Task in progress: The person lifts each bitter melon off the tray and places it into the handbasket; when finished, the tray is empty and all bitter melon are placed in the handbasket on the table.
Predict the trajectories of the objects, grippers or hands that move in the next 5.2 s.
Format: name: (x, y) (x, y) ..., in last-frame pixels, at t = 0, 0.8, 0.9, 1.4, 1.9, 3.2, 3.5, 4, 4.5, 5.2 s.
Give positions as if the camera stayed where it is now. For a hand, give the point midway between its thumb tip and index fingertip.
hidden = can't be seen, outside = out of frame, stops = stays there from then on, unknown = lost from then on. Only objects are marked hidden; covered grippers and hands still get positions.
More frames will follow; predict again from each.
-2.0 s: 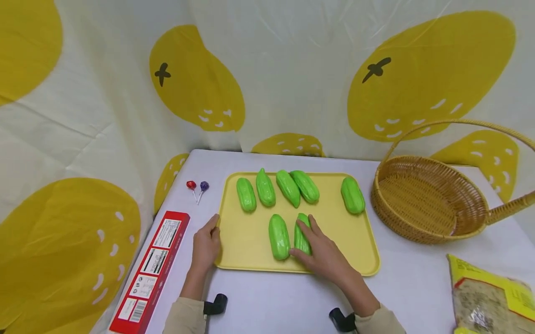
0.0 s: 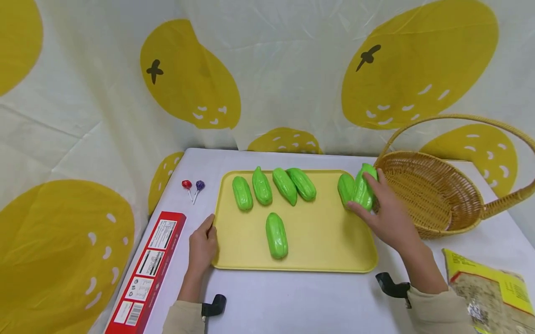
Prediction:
green bitter melon: (364, 186) (391, 178) (391, 177) (393, 179) (392, 183) (389, 186) stops
right hand: (362, 188) (394, 174) (394, 174) (397, 173) (396, 175) (392, 178) (396, 178) (392, 173) (360, 184) (316, 208)

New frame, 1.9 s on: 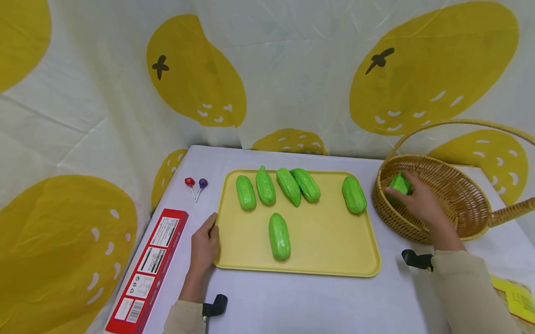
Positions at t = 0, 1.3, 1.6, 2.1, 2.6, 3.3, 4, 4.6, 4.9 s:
right hand: (403, 179) (398, 182) (402, 182) (399, 177) (366, 187) (320, 210) (287, 229) (280, 232) (278, 235)

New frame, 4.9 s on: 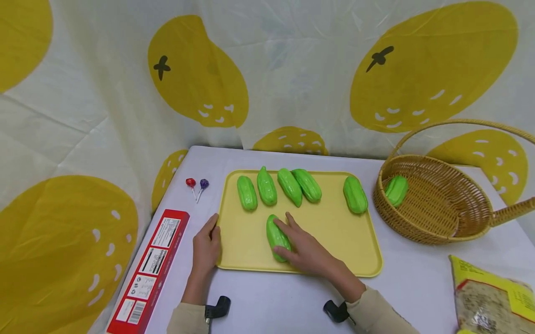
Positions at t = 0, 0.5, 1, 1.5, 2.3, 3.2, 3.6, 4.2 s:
green bitter melon: (278, 238) (278, 237) (282, 231) (287, 227) (315, 208) (363, 189) (383, 184) (409, 186)
right hand: (279, 235) (279, 235) (285, 229) (291, 224) (321, 203) (372, 183) (396, 179) (425, 179)

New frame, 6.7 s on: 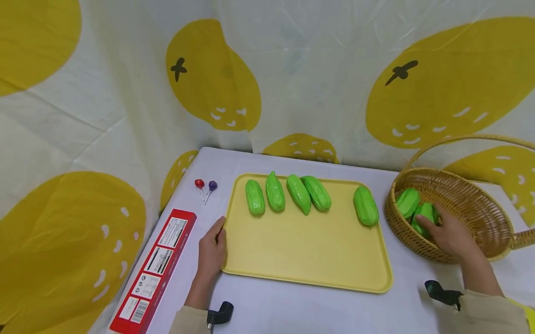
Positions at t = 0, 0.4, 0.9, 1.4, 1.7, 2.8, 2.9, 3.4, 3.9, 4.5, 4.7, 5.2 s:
right hand: (436, 208) (445, 202) (409, 192) (382, 194) (371, 197) (366, 202) (366, 202) (366, 204) (363, 205) (363, 202) (364, 201) (373, 197)

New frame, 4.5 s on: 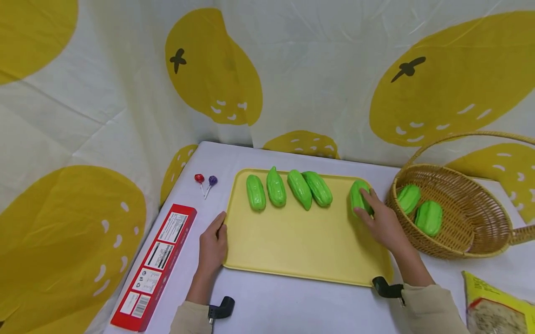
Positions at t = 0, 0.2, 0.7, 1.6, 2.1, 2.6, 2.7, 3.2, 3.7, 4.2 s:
green bitter melon: (360, 199) (361, 197) (369, 193) (400, 193) (438, 200) (457, 213) (459, 214) (464, 218) (461, 222) (459, 223)
right hand: (364, 198) (366, 197) (376, 194) (408, 194) (446, 200) (469, 209) (471, 209) (473, 212) (463, 216) (459, 216)

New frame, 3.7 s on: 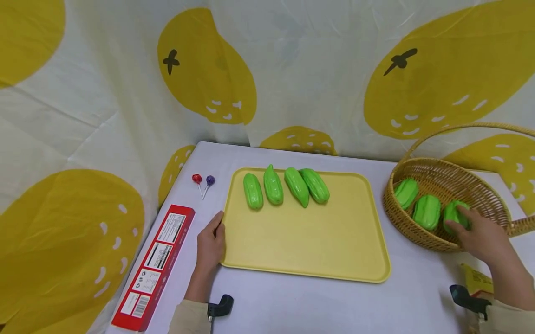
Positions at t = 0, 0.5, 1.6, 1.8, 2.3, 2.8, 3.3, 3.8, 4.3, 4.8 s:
green bitter melon: (456, 216) (453, 217) (443, 216) stops
right hand: (461, 210) (456, 210) (451, 212) (455, 210) (456, 202) (422, 195) (384, 190) (353, 190) (340, 190) (331, 187)

